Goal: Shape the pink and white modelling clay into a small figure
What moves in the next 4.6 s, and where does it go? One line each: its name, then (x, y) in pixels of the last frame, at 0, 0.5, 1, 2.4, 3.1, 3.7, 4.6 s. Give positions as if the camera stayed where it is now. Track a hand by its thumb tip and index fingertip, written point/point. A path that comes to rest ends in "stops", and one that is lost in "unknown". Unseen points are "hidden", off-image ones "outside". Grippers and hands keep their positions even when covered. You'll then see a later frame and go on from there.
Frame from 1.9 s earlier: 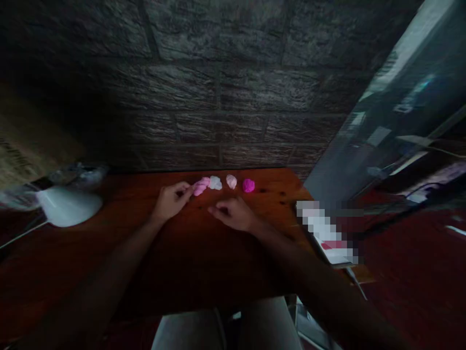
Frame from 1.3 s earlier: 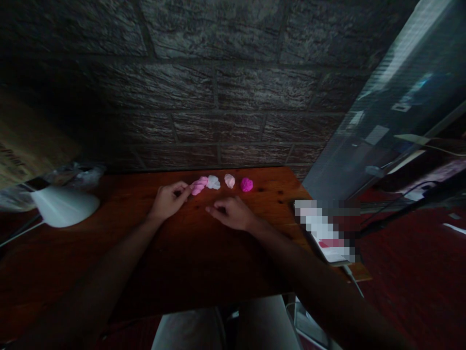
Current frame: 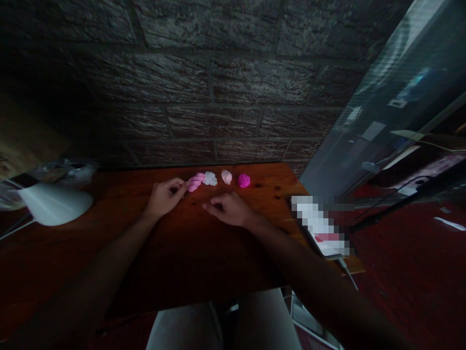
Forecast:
bubblegum-pink modelling clay piece: (196, 182) (196, 182) (196, 182) (191, 185) (183, 181) (200, 197) (203, 193)
left hand: (189, 187)/(186, 194) (189, 184)/(186, 190) (198, 191)/(190, 173) (194, 190)/(194, 176) (189, 181)/(188, 178) (197, 182)/(201, 193) (205, 195)/(206, 182)
right hand: (203, 209)/(216, 218) (204, 209)/(216, 219) (204, 210)/(217, 219) (205, 209)/(216, 219) (203, 210)/(214, 220) (201, 210)/(202, 192) (203, 203)/(201, 191)

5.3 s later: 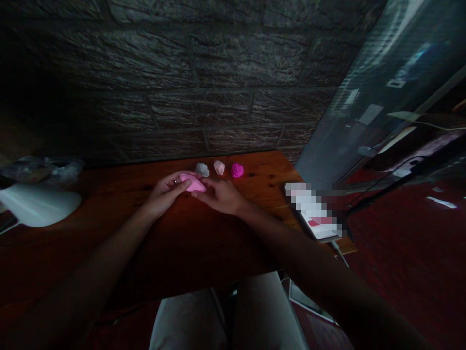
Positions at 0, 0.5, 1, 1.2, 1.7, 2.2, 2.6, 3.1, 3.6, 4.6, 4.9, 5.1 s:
left hand: (193, 182)/(196, 177) (196, 187)/(198, 177) (198, 191)/(197, 179) (196, 189)/(195, 177) (197, 190)/(196, 179) (193, 187)/(199, 176) (195, 186)/(199, 181) (196, 183)/(200, 178) (195, 183)/(198, 178) (193, 182)/(198, 180) (195, 183)/(198, 177) (198, 186)/(197, 178)
right hand: (193, 197)/(193, 188) (193, 195)/(193, 190) (194, 195)/(195, 193) (191, 198)/(197, 198) (192, 199)/(194, 196) (191, 199)/(197, 199) (191, 200)/(191, 191) (190, 200)/(196, 198) (189, 199)/(191, 189) (189, 201)/(193, 199) (189, 199)/(192, 191) (190, 198)/(192, 184)

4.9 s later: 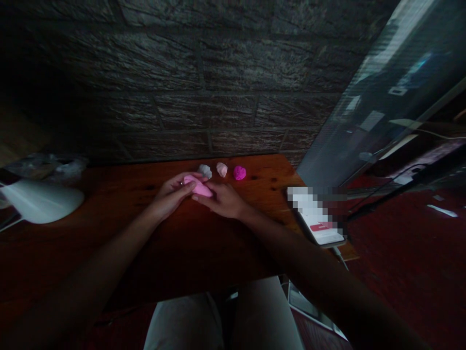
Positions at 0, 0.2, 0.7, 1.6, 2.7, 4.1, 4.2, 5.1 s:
left hand: (198, 183)/(201, 177) (201, 186)/(200, 178) (201, 187)/(200, 174) (198, 182)/(198, 175) (199, 181)/(203, 175) (195, 185)/(198, 181) (196, 185)/(198, 182) (193, 176)/(191, 174)
right hand: (192, 199)/(194, 191) (193, 198)/(195, 184) (194, 194)/(197, 180) (194, 196)/(191, 182) (196, 193)/(192, 184) (190, 194)/(187, 190) (191, 194)/(188, 191) (193, 188)/(195, 190)

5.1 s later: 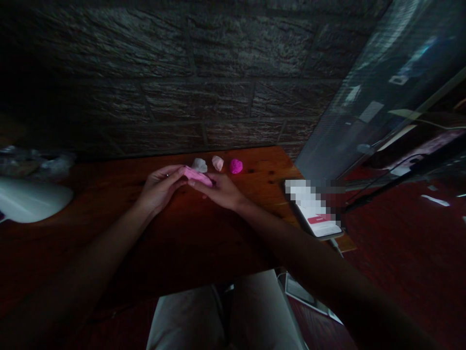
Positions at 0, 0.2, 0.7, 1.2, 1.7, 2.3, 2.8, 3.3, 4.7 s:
bubblegum-pink modelling clay piece: (197, 176) (196, 175) (197, 176) (198, 177) (198, 179) (193, 181) (190, 178) (190, 183) (191, 178)
left hand: (186, 169)/(183, 167) (185, 169)/(182, 164) (186, 170)/(186, 168) (188, 171)/(190, 165) (190, 175)/(190, 170) (185, 173)/(189, 169) (187, 177)/(190, 169) (187, 174)/(191, 168) (191, 173)/(194, 170)
right hand: (186, 182)/(189, 184) (187, 180)/(186, 180) (189, 183)/(191, 182) (190, 182)/(189, 181) (187, 186)/(189, 183) (185, 188)/(186, 190) (183, 183)/(185, 192) (183, 183)/(187, 195) (182, 192)/(188, 192)

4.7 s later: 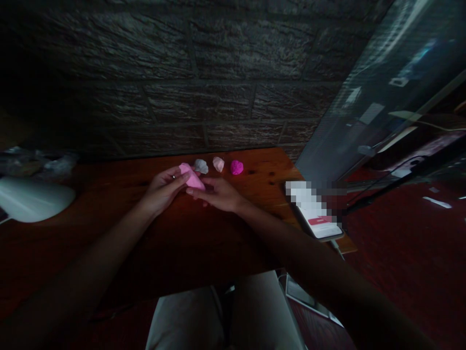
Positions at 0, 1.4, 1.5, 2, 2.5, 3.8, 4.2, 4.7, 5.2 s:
bubblegum-pink modelling clay piece: (192, 178) (189, 172) (190, 174) (191, 174) (188, 172) (182, 179) (187, 177) (182, 173) (191, 180)
left hand: (193, 173)/(195, 170) (195, 173)/(198, 171) (196, 175)/(200, 172) (192, 172)/(199, 174) (192, 175)/(201, 172) (181, 173)/(190, 170) (188, 174)/(198, 169) (189, 175)/(192, 170) (202, 189)/(203, 178)
right hand: (183, 192)/(189, 192) (187, 188)/(191, 188) (186, 189)/(191, 188) (187, 188)/(192, 190) (185, 190)/(189, 191) (181, 191)/(182, 196) (183, 193)/(186, 197) (191, 179)/(196, 182) (195, 182)/(191, 168)

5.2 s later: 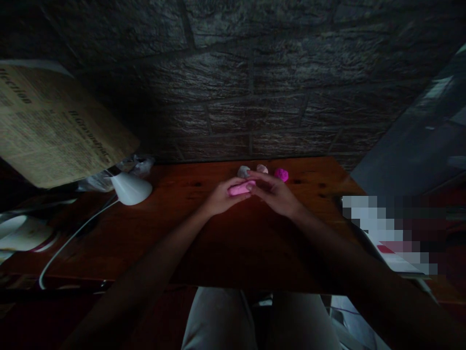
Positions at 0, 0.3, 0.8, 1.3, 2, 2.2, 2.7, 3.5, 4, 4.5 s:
left hand: (251, 197)/(251, 186) (252, 196)/(251, 183) (248, 195)/(253, 184) (249, 192)/(254, 179) (244, 184)/(248, 185) (247, 188)/(252, 191) (250, 192)/(253, 183) (249, 194)/(252, 187) (246, 194)/(251, 188) (247, 190)/(251, 190)
right hand: (247, 190)/(242, 176) (247, 187)/(243, 185) (245, 192)/(243, 185) (247, 186)/(243, 185) (247, 193)/(243, 177) (245, 194)/(243, 187) (248, 187)/(245, 183) (247, 191)/(246, 189) (249, 192)/(245, 191) (245, 197)/(241, 186)

